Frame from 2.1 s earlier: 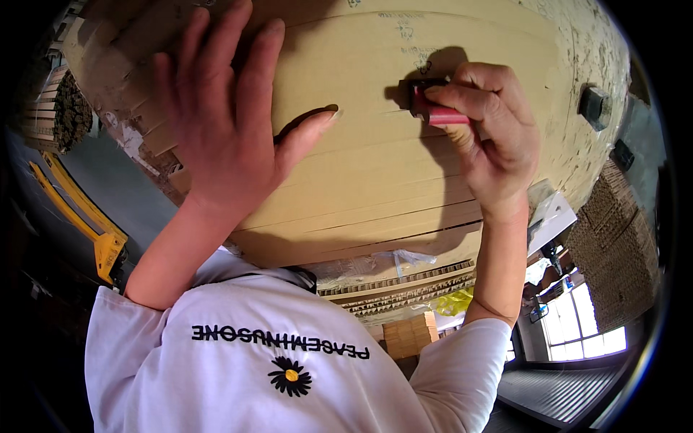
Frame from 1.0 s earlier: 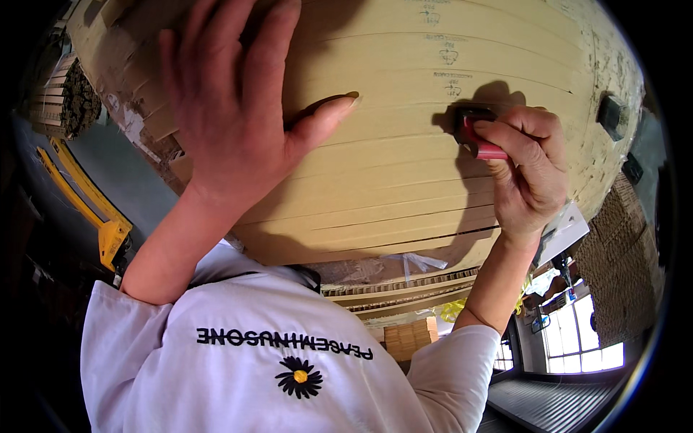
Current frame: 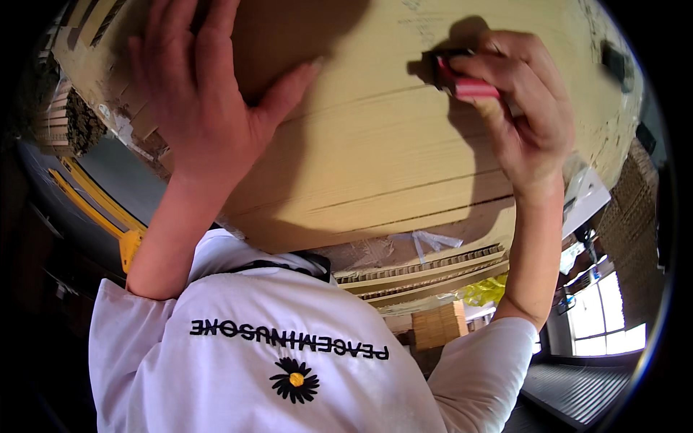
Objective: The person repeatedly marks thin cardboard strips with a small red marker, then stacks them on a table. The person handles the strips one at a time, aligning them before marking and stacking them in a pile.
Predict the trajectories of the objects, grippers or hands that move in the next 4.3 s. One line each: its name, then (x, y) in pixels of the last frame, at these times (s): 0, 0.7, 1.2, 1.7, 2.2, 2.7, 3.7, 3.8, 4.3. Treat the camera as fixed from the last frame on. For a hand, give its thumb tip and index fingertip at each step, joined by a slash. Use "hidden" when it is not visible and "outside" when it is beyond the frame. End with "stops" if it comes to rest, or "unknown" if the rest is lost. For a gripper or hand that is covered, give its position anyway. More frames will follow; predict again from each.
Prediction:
small red and black stamp marker: (460, 76) (436, 130) (423, 122) (422, 123) (412, 112) (466, 144) (445, 141) (439, 138) (515, 146)
left hand: (281, 64)/outside (292, 151)/(303, 135) (298, 155)/(308, 136) (298, 153)/(307, 136) (298, 152)/(300, 128) (296, 152)/(298, 127) (303, 156)/(304, 134) (296, 154)/(298, 129) (324, 191)/(342, 183)
right hand: (459, 86)/(464, 59) (431, 145)/(441, 120) (422, 140)/(421, 111) (420, 138)/(420, 109) (418, 117)/(407, 97) (457, 160)/(467, 133) (453, 149)/(448, 133) (450, 143)/(443, 130) (510, 158)/(519, 142)

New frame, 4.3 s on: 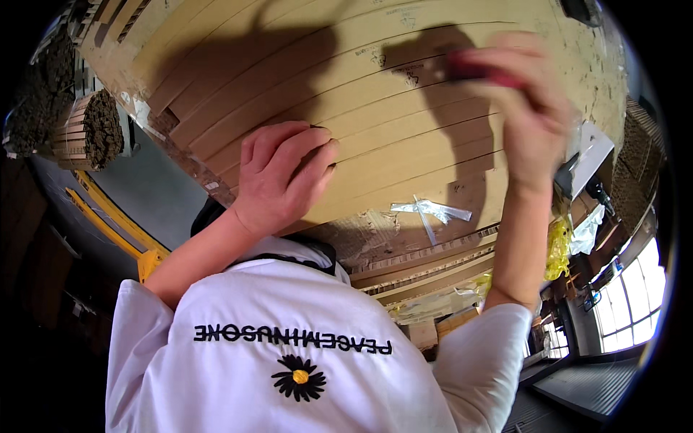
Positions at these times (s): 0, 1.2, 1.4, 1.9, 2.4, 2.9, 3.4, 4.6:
small red and black stamp marker: (476, 68) (431, 110) (432, 110) (435, 103) (455, 129) (453, 127) (446, 124) (455, 144)
left hand: (321, 163)/(335, 148) (320, 167)/(334, 152) (320, 167)/(334, 152) (318, 165)/(331, 150) (315, 165)/(329, 147) (318, 165)/(332, 148) (314, 162)/(328, 146) (341, 180)/(363, 177)
right hand: (478, 83)/(478, 61) (438, 120)/(432, 103) (434, 121)/(432, 103) (450, 113)/(446, 98) (456, 140)/(455, 123) (453, 140)/(453, 120) (455, 127)/(448, 118) (455, 150)/(457, 139)

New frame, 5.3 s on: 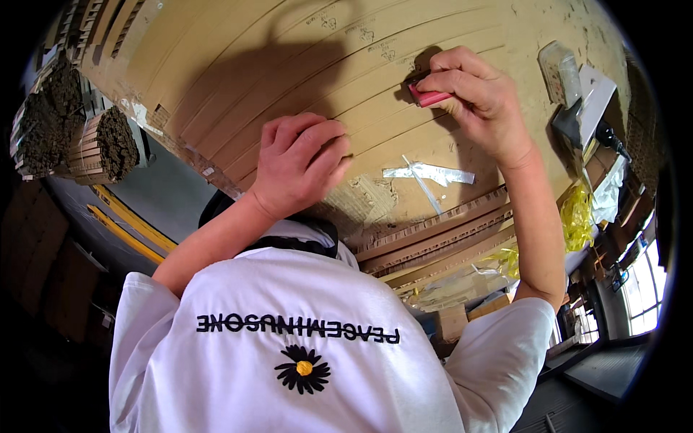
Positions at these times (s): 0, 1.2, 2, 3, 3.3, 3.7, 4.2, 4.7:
small red and black stamp marker: (427, 92) (450, 108) (445, 109) (461, 125) (461, 124) (459, 122) (539, 142) (533, 158)
left hand: (337, 158)/(345, 143) (339, 158)/(343, 139) (335, 158)/(342, 141) (336, 153)/(343, 137) (336, 155)/(344, 138) (334, 155)/(341, 138) (336, 148)/(341, 134) (340, 139)/(339, 120)
right hand: (433, 96)/(427, 87) (454, 117)/(452, 102) (454, 113)/(446, 102) (461, 134)/(465, 120) (465, 130)/(463, 118) (471, 126)/(463, 117) (537, 143)/(539, 131) (545, 163)/(559, 161)

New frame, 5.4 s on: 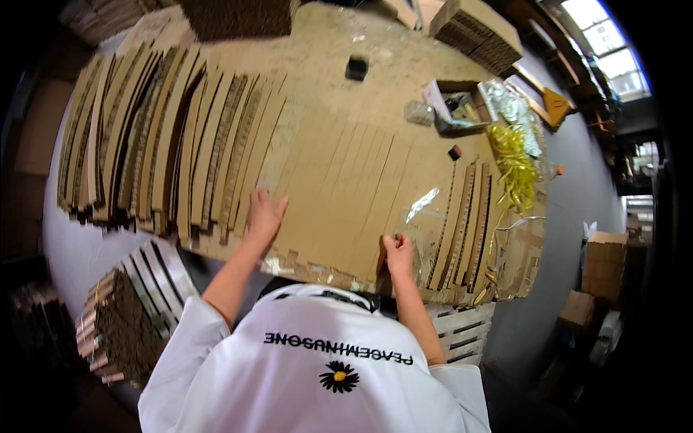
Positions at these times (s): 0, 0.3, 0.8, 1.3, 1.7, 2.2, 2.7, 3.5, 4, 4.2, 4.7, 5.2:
batch of stamped cardboard strips: (338, 197) (342, 190) (346, 192) (347, 194) (344, 184) (345, 188) (320, 177) (201, 143) (223, 154) (223, 157) (232, 161) (223, 162)
left hand: (286, 199)/(267, 190) (300, 198)/(295, 199) (323, 205)/(310, 207) (329, 223)/(328, 216) (327, 227)/(329, 216) (328, 232)/(334, 230) (319, 221)/(293, 194) (212, 178)/(215, 156) (237, 177)/(245, 152) (232, 168)/(237, 144) (236, 152)/(240, 130) (230, 158)/(234, 130)
right hand: (385, 238)/(395, 237) (369, 234)/(374, 246) (366, 226)/(368, 223) (358, 217)/(347, 214) (342, 218)/(336, 212) (347, 225)/(332, 226) (327, 209)/(316, 207) (221, 174)/(227, 157) (240, 188)/(252, 178) (240, 189)/(251, 175) (220, 238)/(230, 231) (226, 210)/(238, 198)

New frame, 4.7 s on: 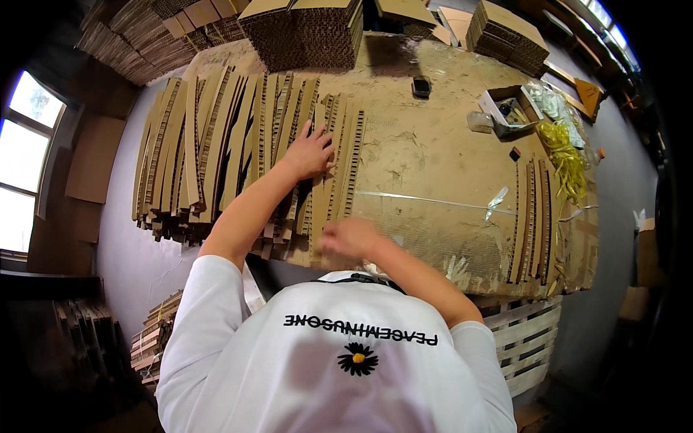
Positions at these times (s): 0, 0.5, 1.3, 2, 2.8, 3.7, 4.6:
batch of stamped cardboard strips: (330, 173) (326, 172) (352, 170) stops
batch of plain cardboard strips: (533, 222) (533, 222) (533, 222) (530, 228) (485, 193) (438, 190) (446, 197)
left hand: (329, 167)/(331, 147) (326, 172)/(328, 146) (407, 196)/(408, 185) (517, 235)/(501, 231) (478, 225)/(452, 211) (393, 206)/(379, 194) (427, 221)/(423, 205)
right hand: (321, 245)/(329, 240) (325, 219)/(335, 209) (493, 227)/(498, 221) (533, 245)/(538, 250) (485, 230)/(485, 220) (443, 219)/(452, 203) (483, 233)/(490, 223)

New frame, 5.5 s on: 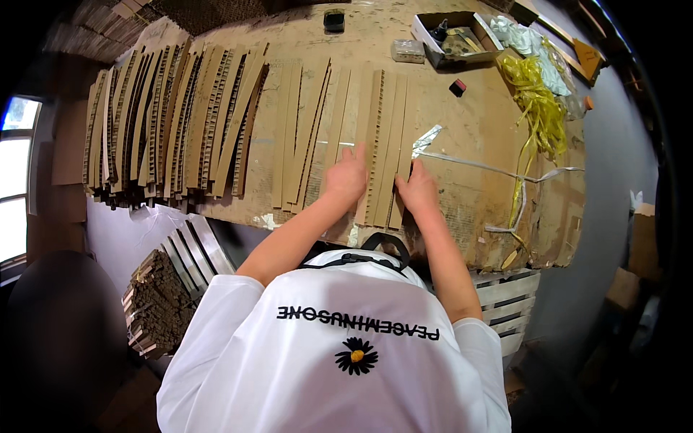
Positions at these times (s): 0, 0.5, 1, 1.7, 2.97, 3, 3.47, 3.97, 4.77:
batch of plain cardboard strips: (346, 143) (346, 142) (343, 137) (343, 135) (339, 140) (338, 140) (339, 137) (327, 142) (333, 140)
left hand: (361, 171)/(350, 156) (373, 175)/(372, 152) (371, 167)/(371, 155) (310, 151)/(298, 145) (345, 173)/(350, 157) (344, 173)/(349, 157) (293, 147)/(278, 136) (285, 187)/(263, 177) (278, 181)/(262, 174)
right hand: (398, 177)/(411, 165) (388, 179)/(411, 168) (399, 183)/(413, 173) (391, 179)/(407, 165) (362, 164)/(375, 158) (363, 165)/(375, 157) (377, 169)/(392, 159) (373, 70)/(378, 58) (450, 69)/(451, 68)

